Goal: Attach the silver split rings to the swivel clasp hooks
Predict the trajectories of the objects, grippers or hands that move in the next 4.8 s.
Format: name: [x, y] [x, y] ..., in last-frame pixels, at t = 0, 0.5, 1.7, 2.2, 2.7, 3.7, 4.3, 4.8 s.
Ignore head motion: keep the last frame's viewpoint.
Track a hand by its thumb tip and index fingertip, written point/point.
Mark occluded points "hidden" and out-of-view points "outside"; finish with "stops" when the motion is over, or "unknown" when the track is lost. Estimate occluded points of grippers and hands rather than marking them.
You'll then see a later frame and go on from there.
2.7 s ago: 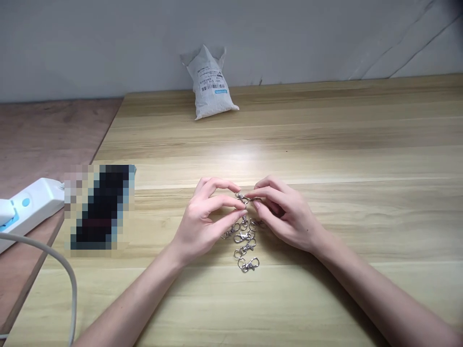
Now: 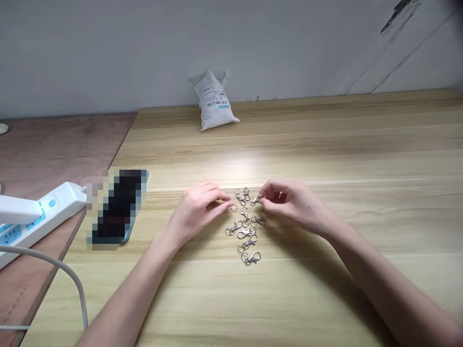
silver swivel clasp hook: hidden [257, 187] hidden [241, 198] [244, 202] [242, 199] [241, 201] [236, 204]
left hand: [230, 203]/[229, 204] [226, 198]/[229, 196] [243, 206]/[243, 207] [240, 205]/[242, 201] [234, 203]/[240, 208] [238, 206]/[242, 208] [237, 205]/[240, 208] [230, 200]/[233, 202]
right hand: [263, 202]/[264, 206] [258, 192]/[263, 194] [247, 208]/[238, 207] [246, 206]/[237, 205] [250, 207]/[250, 217] [249, 203]/[250, 214] [246, 205]/[245, 209] [242, 208]/[242, 206]

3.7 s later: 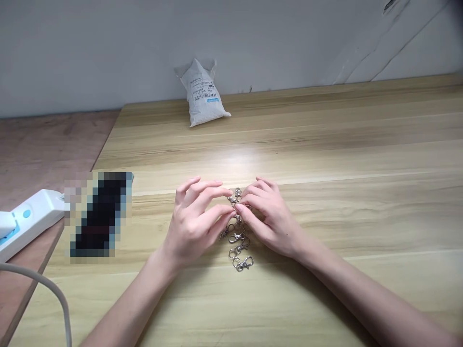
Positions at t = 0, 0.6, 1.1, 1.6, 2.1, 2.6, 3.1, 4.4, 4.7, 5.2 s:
silver swivel clasp hook: [233, 202] [232, 204] [227, 208] [236, 214] hidden hidden hidden [254, 181] stops
left hand: [229, 210]/[233, 213] [228, 209]/[231, 212] [220, 204]/[223, 206] [226, 211]/[234, 214] [223, 210]/[227, 214] [224, 212]/[228, 216] [225, 209]/[233, 211] [229, 209]/[227, 188] [222, 201]/[227, 188] [234, 200]/[239, 196]
right hand: [240, 207]/[242, 218] [238, 209]/[237, 212] [232, 213]/[233, 210] [235, 221]/[226, 215] [245, 209]/[231, 210] [236, 229]/[227, 225] [238, 223]/[229, 226] [261, 184]/[259, 185] stops

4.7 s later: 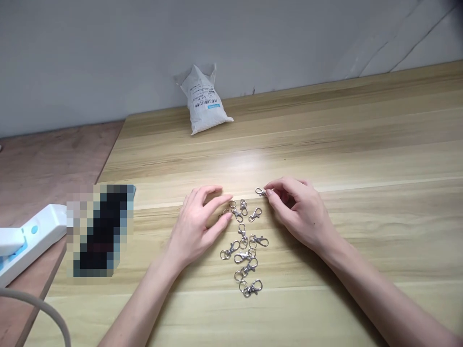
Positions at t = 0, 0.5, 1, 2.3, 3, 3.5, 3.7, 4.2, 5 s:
silver swivel clasp hook: [255, 214] [255, 214] [255, 214] [255, 214] [260, 218] [276, 207] [274, 207] [275, 204] [268, 192]
silver swivel clasp hook: [260, 192] [261, 192] [261, 192] [255, 176] stops
silver swivel clasp hook: [244, 207] [244, 207] [263, 203] [248, 195] stops
silver swivel clasp hook: [237, 215] [247, 214] [244, 209] [258, 201] [257, 192] stops
silver swivel clasp hook: [242, 232] [242, 232] [242, 232] [242, 232] [242, 232] [242, 232] [242, 232] [243, 232] [224, 215]
left hand: [227, 214]/[232, 200] [239, 214]/[245, 209] [241, 211]/[241, 210] [217, 214]/[221, 201] [221, 217]/[224, 202] [230, 225]/[232, 212] [240, 230]/[246, 227] [241, 233]/[245, 225] [208, 209]/[212, 209]
right hand: [269, 193]/[267, 196] [268, 192]/[265, 196] [269, 193]/[265, 197] [267, 204]/[262, 202] [267, 212]/[271, 213] [280, 210]/[269, 208] [288, 211]/[272, 206] [278, 211]/[266, 209] [292, 183]/[289, 184]

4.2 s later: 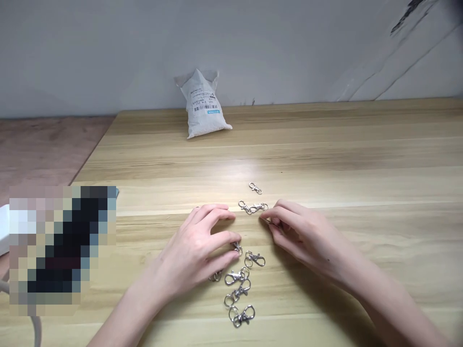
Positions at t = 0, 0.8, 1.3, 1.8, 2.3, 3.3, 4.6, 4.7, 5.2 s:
silver swivel clasp hook: [274, 221] [269, 208] [269, 208] [269, 208] [269, 208] [261, 208] [277, 213] stops
silver swivel clasp hook: [237, 248] [217, 228] [217, 228] [218, 229] [222, 230] [227, 232] [239, 238] stops
silver split ring: hidden [203, 219] [209, 210] stops
left hand: [234, 250]/[239, 240] [200, 220]/[204, 219] [205, 219]/[207, 218] [210, 222]/[220, 211] [211, 226]/[223, 213] [216, 232]/[217, 232] [232, 239]/[237, 244] [232, 240]/[235, 245] [222, 238]/[233, 243]
right hand: [275, 226]/[262, 223] [292, 197]/[287, 199] [288, 198]/[283, 200] [242, 259]/[228, 240] [259, 208]/[254, 205] [268, 204]/[263, 207] [249, 234]/[243, 243] [247, 234]/[241, 243] [236, 249]/[227, 251]

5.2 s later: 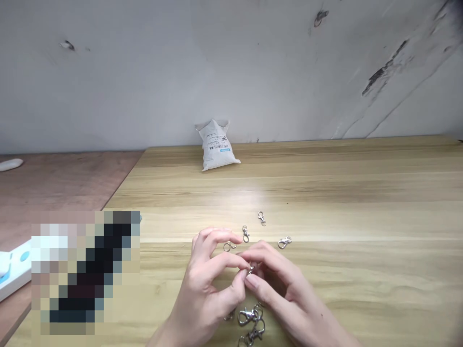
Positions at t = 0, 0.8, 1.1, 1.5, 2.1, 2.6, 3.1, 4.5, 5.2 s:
silver swivel clasp hook: [250, 270] [249, 280] [249, 280] [247, 273] [248, 268] [249, 263] [247, 263] [246, 271] [249, 281]
left hand: [237, 268]/[248, 274] [216, 245]/[222, 248] [231, 265]/[235, 259] [239, 271]/[238, 275] [244, 270]/[245, 272] [243, 263]/[247, 272] [246, 264]/[248, 275] [236, 268]/[242, 276] [240, 275]/[249, 274]
right hand: [251, 279]/[243, 281] [268, 256]/[265, 260] [274, 248]/[263, 233] [258, 278]/[248, 268] [256, 282]/[250, 286] [258, 269]/[252, 271] [266, 275]/[252, 270] [259, 275]/[254, 277] [266, 271]/[257, 277]

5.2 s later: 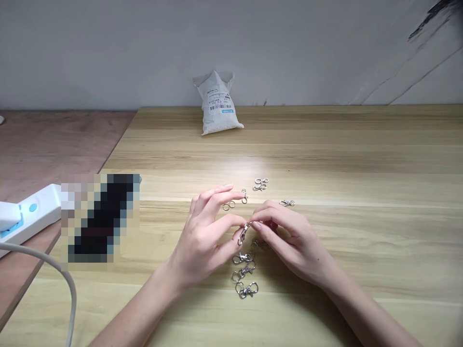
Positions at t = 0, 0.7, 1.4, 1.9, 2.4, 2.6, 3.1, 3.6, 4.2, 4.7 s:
silver swivel clasp hook: [244, 232] [249, 228] [248, 228] [249, 225] [248, 231] [248, 232] [249, 225] [247, 192] stops
silver swivel clasp with ring: [229, 251] [229, 251] [229, 251] [229, 251] [229, 251] [229, 251] [229, 251] [231, 249] [243, 242] [248, 231]
silver split ring: hidden hidden hidden hidden [243, 223] [242, 228] [222, 198] [224, 204] [224, 204] hidden
left hand: [236, 227]/[244, 227] [239, 228]/[247, 231] [242, 228]/[245, 230] [244, 223]/[245, 223] [237, 223]/[253, 214] [237, 225]/[248, 227] [217, 199]/[222, 200] [230, 261]/[231, 244] [243, 243]/[245, 245] [243, 235]/[247, 235]
right hand: [260, 225]/[251, 229] [259, 230]/[247, 226] [255, 229]/[251, 230] [250, 229]/[250, 220] [255, 237]/[256, 225] [255, 240]/[254, 228] [263, 234]/[255, 229] [269, 209]/[262, 198] [250, 250]/[241, 242] [254, 235]/[257, 245]

